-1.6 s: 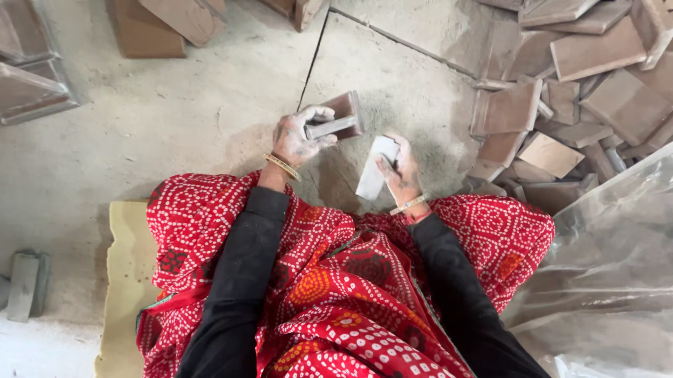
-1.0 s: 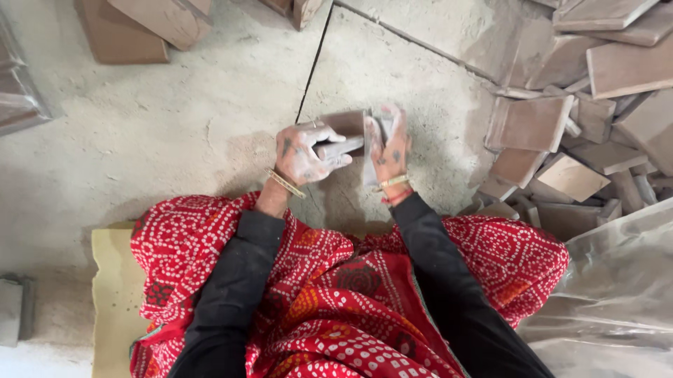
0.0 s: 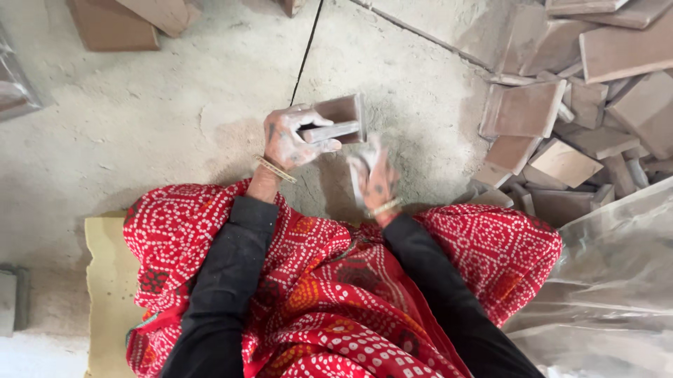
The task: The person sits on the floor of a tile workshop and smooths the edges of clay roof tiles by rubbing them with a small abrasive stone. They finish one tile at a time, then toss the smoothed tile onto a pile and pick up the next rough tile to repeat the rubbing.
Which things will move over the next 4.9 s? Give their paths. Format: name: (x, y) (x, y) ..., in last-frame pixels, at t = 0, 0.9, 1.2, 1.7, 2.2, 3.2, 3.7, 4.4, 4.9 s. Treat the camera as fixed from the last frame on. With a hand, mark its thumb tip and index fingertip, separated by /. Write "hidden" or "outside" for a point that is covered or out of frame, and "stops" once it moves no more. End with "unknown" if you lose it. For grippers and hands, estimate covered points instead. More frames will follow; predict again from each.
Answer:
brown T-shaped clay tile: (338, 123) (337, 121) (332, 116) (327, 112) (332, 114) (326, 104) (332, 106) (330, 137) (340, 135)
small white abrasive pad: (363, 171) (364, 156) (370, 169) (352, 147) (355, 141) (339, 141) (338, 163) (344, 164) (314, 121)
left hand: (341, 146)/(327, 121) (337, 140)/(325, 119) (323, 141)/(324, 115) (322, 162)/(320, 129) (340, 171)/(334, 144) (334, 153)/(325, 131) (335, 159)/(324, 128) (298, 117)/(311, 96) (294, 110)/(318, 99)
right hand: (356, 158)/(377, 137) (360, 139)/(376, 114) (365, 156)/(394, 129) (352, 158)/(342, 139) (363, 141)/(342, 122) (345, 154)/(330, 129) (347, 165)/(321, 145) (339, 165)/(338, 146) (308, 142)/(304, 113)

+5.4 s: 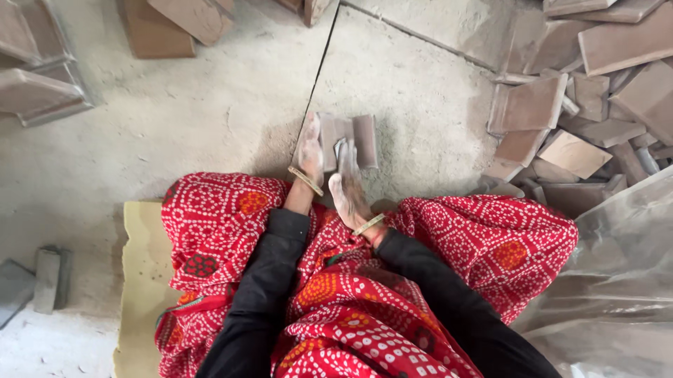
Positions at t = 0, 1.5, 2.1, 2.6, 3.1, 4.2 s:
brown T-shaped clay tile: (348, 139) (333, 131) (328, 122) (330, 130) (333, 132) (329, 146)
small white abrasive pad: (342, 153) (373, 171) (326, 104) (355, 170) (335, 117) (343, 115)
left hand: (315, 116)/(329, 111) (324, 127)/(314, 112) (331, 125)/(319, 102) (331, 122)/(328, 107) (331, 120)/(323, 107) (323, 127)/(290, 122)
right hand: (334, 163)/(345, 129) (375, 164)/(379, 157) (326, 110)/(333, 101) (351, 161)/(361, 159) (332, 119)/(344, 116) (343, 100)/(357, 95)

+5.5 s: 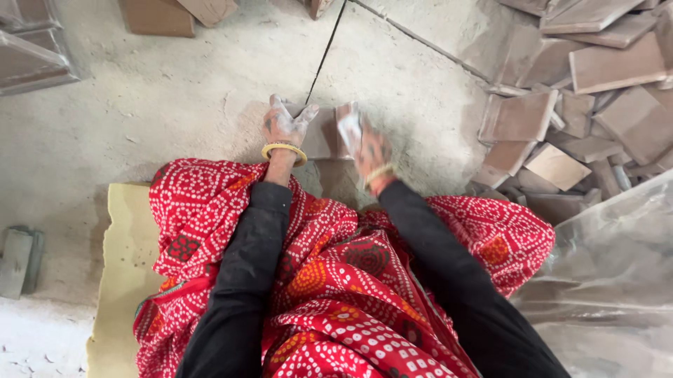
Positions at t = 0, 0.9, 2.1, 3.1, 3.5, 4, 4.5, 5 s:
brown T-shaped clay tile: (325, 132) (343, 120) (346, 126) (329, 131) (339, 129) (343, 128) (338, 126) (341, 123)
small white abrasive pad: (349, 130) (371, 131) (376, 170) (342, 98) (382, 177) (356, 106) (382, 175) (318, 110)
left hand: (317, 109)/(283, 102) (337, 129)/(327, 111) (334, 117)/(341, 121) (327, 124)/(306, 107) (333, 121)/(318, 102) (339, 123)/(324, 103) (319, 98)/(315, 98) (293, 107)/(322, 99)
right hand: (353, 141)/(351, 117) (370, 114)/(374, 119) (375, 155)/(383, 145) (351, 101)/(354, 79) (377, 164)/(387, 154) (363, 112)/(360, 86) (378, 170)/(382, 160) (300, 133)/(309, 94)

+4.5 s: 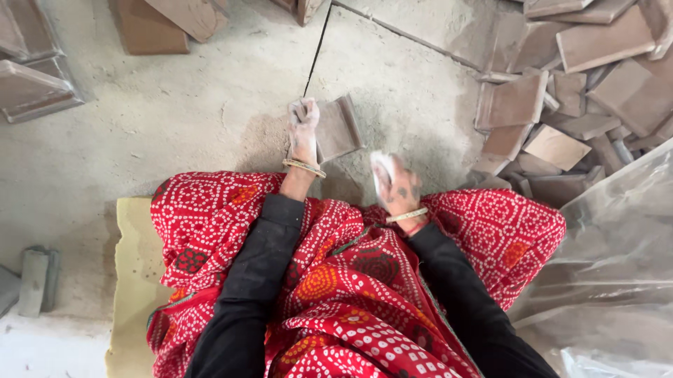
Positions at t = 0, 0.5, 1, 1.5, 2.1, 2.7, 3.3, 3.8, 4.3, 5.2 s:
brown T-shaped clay tile: (334, 128) (337, 124) (335, 128) (329, 138) (335, 132) (337, 125) (342, 128) (353, 125) (351, 134) (350, 126)
small white abrasive pad: (382, 172) (313, 113) (315, 96) (321, 92) (344, 139) (317, 107) (319, 116) (335, 107) (375, 133) (400, 127)
left hand: (313, 102)/(310, 102) (289, 112)/(316, 103) (292, 118)/(322, 120) (307, 110)/(320, 99) (305, 113)/(321, 108) (283, 111)/(316, 97) (292, 109)/(324, 98) (321, 112)/(329, 93) (362, 136)/(350, 114) (343, 118)/(335, 103)
right hand: (377, 167)/(380, 157) (297, 136)/(303, 99) (306, 117)/(310, 84) (313, 100)/(318, 69) (336, 165)/(338, 131) (304, 128)/(299, 110) (316, 143)/(317, 100) (321, 131)/(325, 105) (373, 145)/(372, 124) (401, 138)/(398, 121)

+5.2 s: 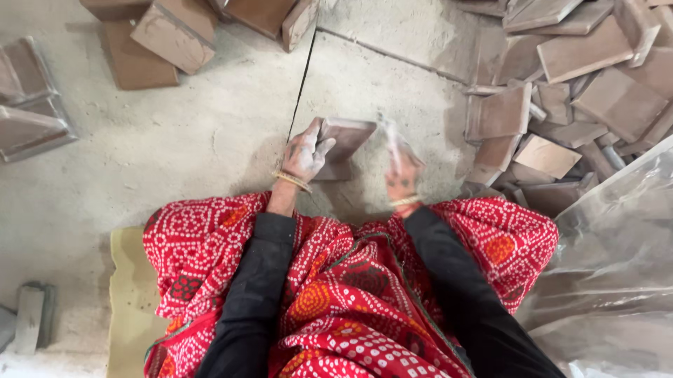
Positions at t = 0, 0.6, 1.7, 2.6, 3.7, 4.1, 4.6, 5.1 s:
small white abrasive pad: (391, 142) (330, 126) (321, 150) (335, 161) (324, 152) (336, 143) (344, 130) (357, 146)
left hand: (333, 137)/(325, 123) (337, 165)/(342, 128) (291, 120)/(319, 121) (313, 127)/(307, 118) (339, 159)/(336, 132) (312, 140)/(327, 131) (336, 151)/(336, 130) (323, 161)/(326, 142)
right hand: (394, 153)/(389, 137) (334, 146)/(332, 127) (309, 164)/(322, 128) (333, 205)/(337, 166) (347, 171)/(331, 145) (356, 165)/(342, 138) (351, 161)/(343, 135) (373, 164)/(358, 141)

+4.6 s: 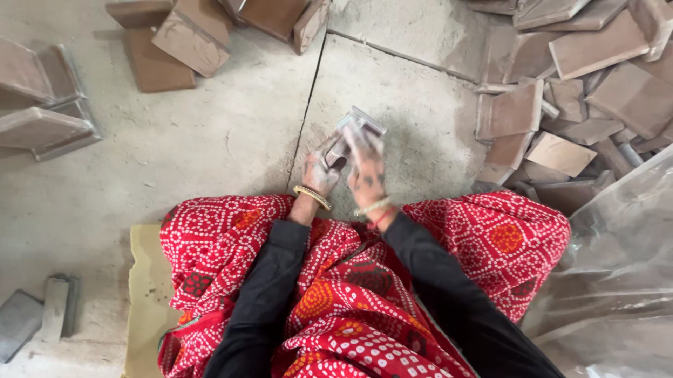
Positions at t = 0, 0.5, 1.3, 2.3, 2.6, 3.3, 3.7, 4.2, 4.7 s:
brown T-shaped clay tile: (352, 138) (343, 152) (321, 139) (342, 142) (340, 138) (275, 127) (129, 125) (98, 155) (108, 137)
small white abrasive pad: (352, 131) (365, 147) (382, 162) (339, 163) (333, 162) (392, 148) (379, 150) (376, 147) (373, 152)
left hand: (345, 152)/(345, 132) (332, 163)/(335, 144) (319, 169)/(330, 146) (336, 170)/(336, 163) (331, 175)/(332, 163) (290, 136)/(269, 112) (114, 114)/(114, 94) (113, 164)/(48, 175) (95, 152)/(80, 142)
right hand: (360, 162)/(352, 136) (381, 165)/(366, 142) (388, 167)/(388, 154) (360, 176)/(349, 151) (356, 185)/(348, 155) (386, 149)/(389, 146) (375, 153)/(372, 148) (370, 149)/(369, 145) (367, 153)/(364, 151)

